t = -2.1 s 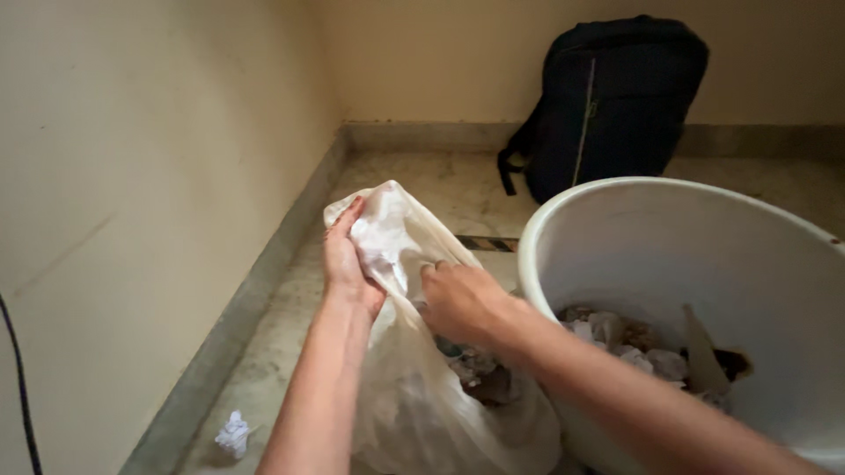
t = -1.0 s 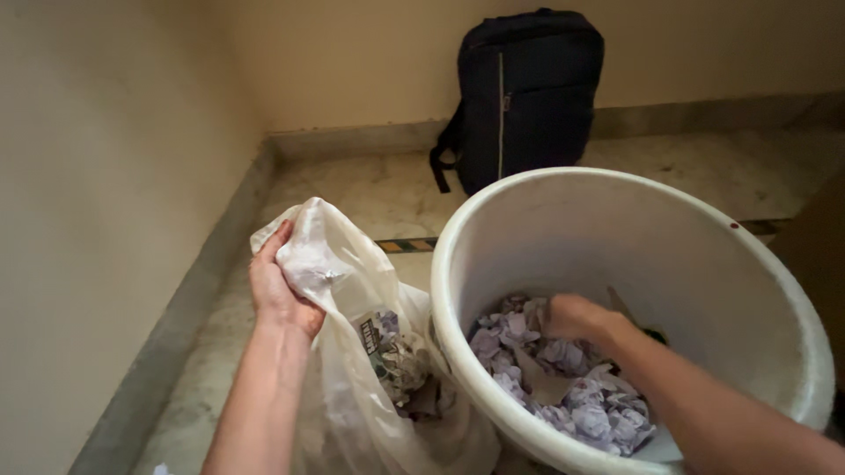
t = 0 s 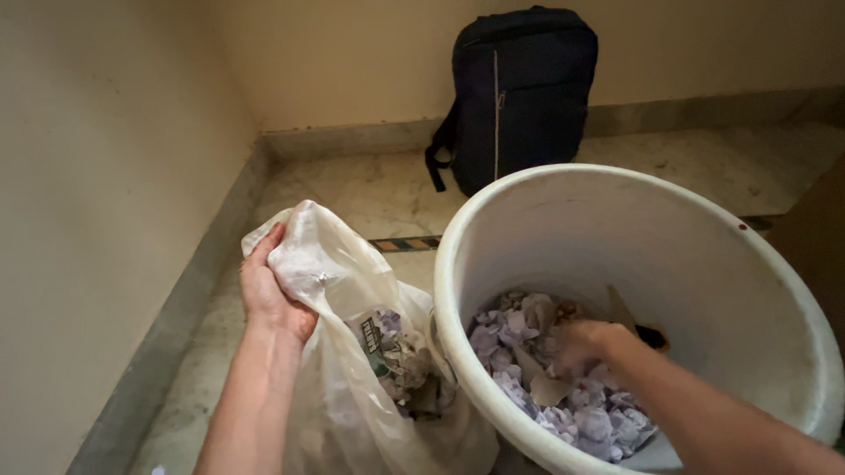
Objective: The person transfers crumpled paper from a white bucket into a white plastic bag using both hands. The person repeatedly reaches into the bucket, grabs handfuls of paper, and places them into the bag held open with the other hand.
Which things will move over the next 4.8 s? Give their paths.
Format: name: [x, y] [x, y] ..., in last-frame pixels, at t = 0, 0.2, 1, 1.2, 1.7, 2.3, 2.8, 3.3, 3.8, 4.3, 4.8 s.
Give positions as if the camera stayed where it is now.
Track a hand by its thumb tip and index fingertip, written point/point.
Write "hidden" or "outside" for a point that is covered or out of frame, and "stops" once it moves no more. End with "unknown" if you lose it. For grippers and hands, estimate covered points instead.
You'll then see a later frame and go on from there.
white plastic bag: [367, 363] [370, 362] [369, 363] [370, 364] [368, 375] [350, 395] [331, 381] [311, 363] [231, 325] [286, 324] [291, 346]
handful of crumpled paper: hidden hidden [474, 182] [409, 216] [334, 291] hidden hidden hidden hidden hidden hidden
left hand: [279, 227]/[301, 215] [277, 227]/[299, 214] [277, 223]/[300, 213] [279, 220]/[301, 213] [282, 219]/[296, 210] [208, 211]/[238, 192] [66, 251]/[84, 219] outside/[20, 263] outside [27, 292]/[54, 315] [80, 296]/[102, 281]
right hand: [563, 379]/[571, 375] [542, 343]/[560, 332] [459, 189]/[484, 170] [412, 199]/[391, 198] [326, 306]/[349, 266] [329, 325]/[310, 282] [370, 319]/[327, 275] [437, 314]/[432, 305] [414, 50]/[420, 58] [416, 73]/[402, 72] [440, 143]/[445, 142]

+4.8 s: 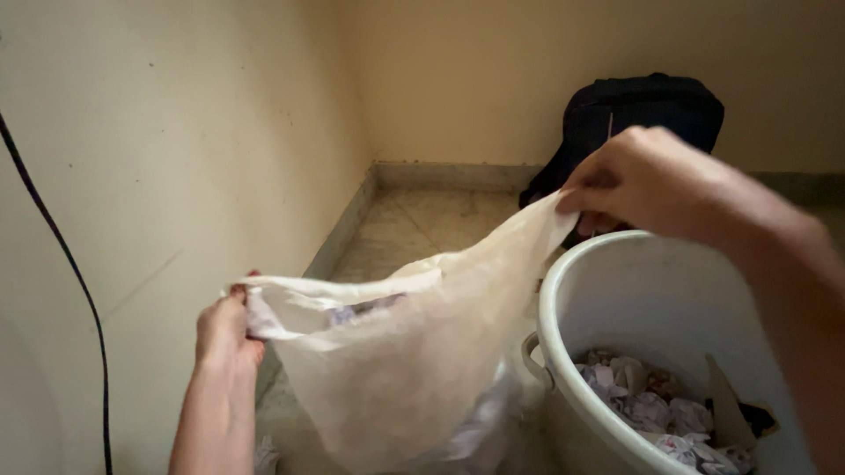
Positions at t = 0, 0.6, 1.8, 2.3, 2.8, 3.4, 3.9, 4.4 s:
white plastic bag: [403, 356] [415, 357] [393, 359] [399, 357] [405, 367] [420, 358] [422, 362] [428, 353]
handful of crumpled paper: hidden hidden hidden hidden hidden [663, 417] [656, 376] [610, 242]
left hand: [237, 280]/[252, 271] [281, 205]/[283, 239] [230, 239]/[249, 233] [282, 227]/[302, 224] [283, 224]/[303, 215] [261, 229]/[286, 216] [294, 216]/[310, 217] [334, 201]/[342, 212]
right hand: [576, 204]/[576, 202] [600, 231]/[596, 232] [635, 365]/[635, 373] outside/[637, 459] outside [672, 435]/[655, 422] [671, 380]/[627, 354] [600, 254]/[584, 235]

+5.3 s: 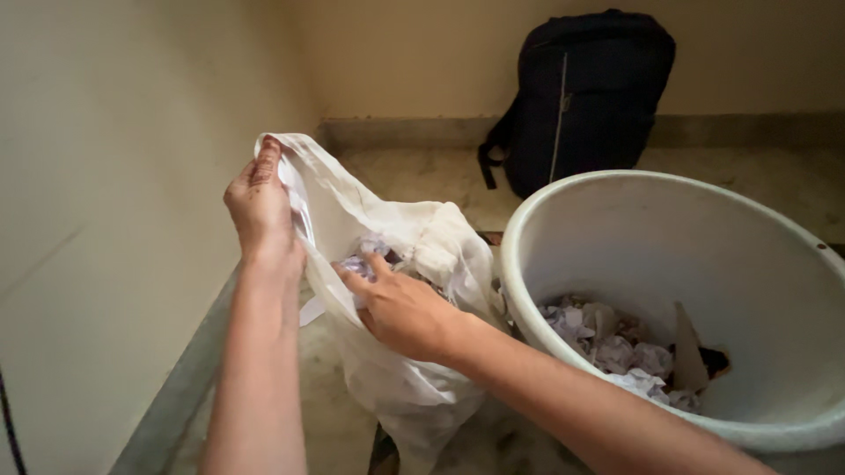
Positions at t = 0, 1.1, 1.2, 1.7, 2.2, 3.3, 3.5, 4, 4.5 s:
white plastic bag: [396, 310] [397, 310] [398, 311] [396, 307] [403, 308] [410, 309] [413, 310] stops
handful of crumpled paper: hidden hidden hidden hidden hidden hidden hidden [579, 357] [594, 321]
left hand: [269, 141]/[286, 165] [278, 148]/[300, 177] [279, 145]/[301, 169] [288, 143]/[304, 176] [281, 147]/[296, 181] [280, 145]/[294, 186] [278, 146]/[295, 182] [273, 146]/[290, 184] [262, 148]/[281, 183]
right hand: [370, 311]/[343, 266] [566, 232]/[561, 257] [600, 256]/[590, 280] [612, 412]/[633, 388] [570, 395]/[597, 378] [549, 384]/[549, 364] [548, 387]/[541, 375] [533, 365]/[530, 344] [550, 306]/[576, 304]

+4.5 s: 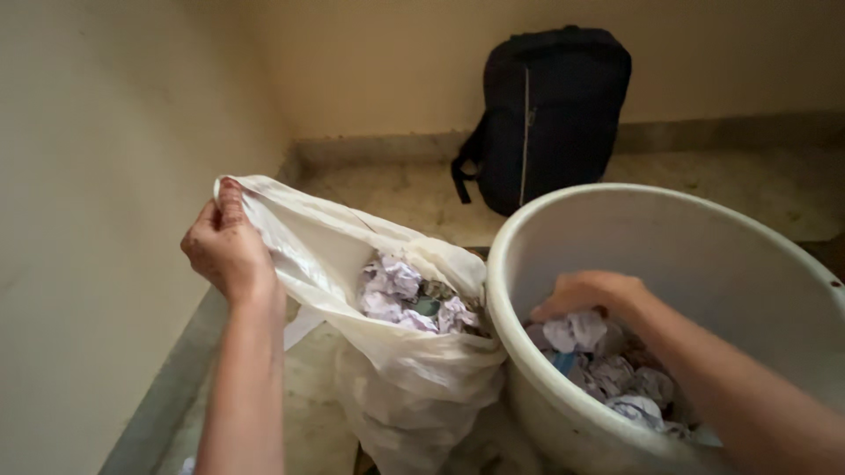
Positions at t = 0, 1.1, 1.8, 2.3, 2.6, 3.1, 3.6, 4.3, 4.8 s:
white plastic bag: [396, 330] [387, 326] [351, 352] [354, 339] [346, 325] [328, 319] [360, 309] [384, 332] [411, 336]
handful of crumpled paper: [574, 330] [327, 272] hidden hidden hidden hidden hidden hidden hidden
left hand: [226, 176]/[248, 210] [186, 136]/[240, 149] [216, 109]/[264, 134] [189, 104]/[245, 125] [119, 110]/[192, 134] [111, 152]/[147, 142] [159, 154]/[203, 157] [251, 147]/[280, 159] [294, 208]/[291, 206]
right hand: [530, 318]/[556, 313] [309, 288]/[327, 257] [325, 316]/[323, 285] [395, 269]/[394, 247] [455, 262]/[434, 220] [428, 212]/[437, 195] [446, 232]/[435, 241] [397, 247]/[399, 215] [476, 213]/[486, 215]

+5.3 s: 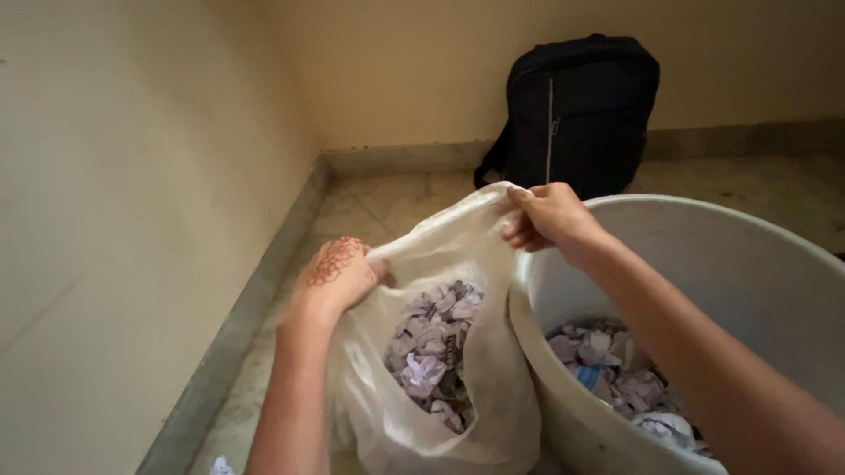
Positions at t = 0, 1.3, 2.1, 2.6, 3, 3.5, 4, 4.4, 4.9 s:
white plastic bag: [436, 346] [426, 370] [424, 370] [424, 373] [428, 373] [429, 372] [437, 372] [433, 370] [441, 367]
handful of crumpled paper: hidden hidden hidden hidden hidden [576, 436] [589, 353] [587, 252] [436, 300]
left hand: [381, 276]/[365, 259] [391, 282]/[401, 240] [395, 267]/[401, 232] [399, 266]/[403, 230] [395, 265]/[398, 229] [387, 266]/[391, 231] [389, 268]/[396, 230] [392, 275]/[402, 234] [399, 279]/[409, 235]
right hand: [514, 187]/[505, 210] [569, 235]/[556, 240] [567, 438]/[544, 362] outside/[540, 415] outside/[562, 440] [597, 450]/[583, 427] [587, 336]/[587, 325] [588, 221]/[589, 230] [451, 278]/[450, 287]

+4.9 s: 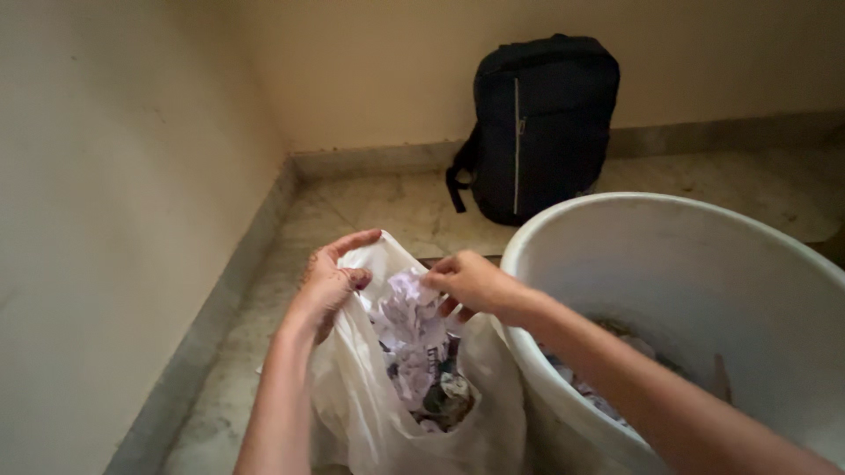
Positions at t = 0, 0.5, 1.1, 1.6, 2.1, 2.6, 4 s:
white plastic bag: [416, 369] [418, 371] [403, 350] [382, 352] [382, 356] [383, 357] [406, 353]
left hand: [371, 281]/[380, 235] [380, 263]/[385, 215] [333, 245]/[316, 203] [337, 256]/[339, 211] [343, 267]/[350, 224] [339, 262]/[347, 222] [373, 264]/[381, 218]
right hand: [424, 278]/[424, 287] [394, 346]/[374, 333] [548, 232]/[538, 229] [617, 392]/[601, 352] [605, 456]/[569, 372] [609, 468]/[603, 440] [408, 260]/[413, 244]

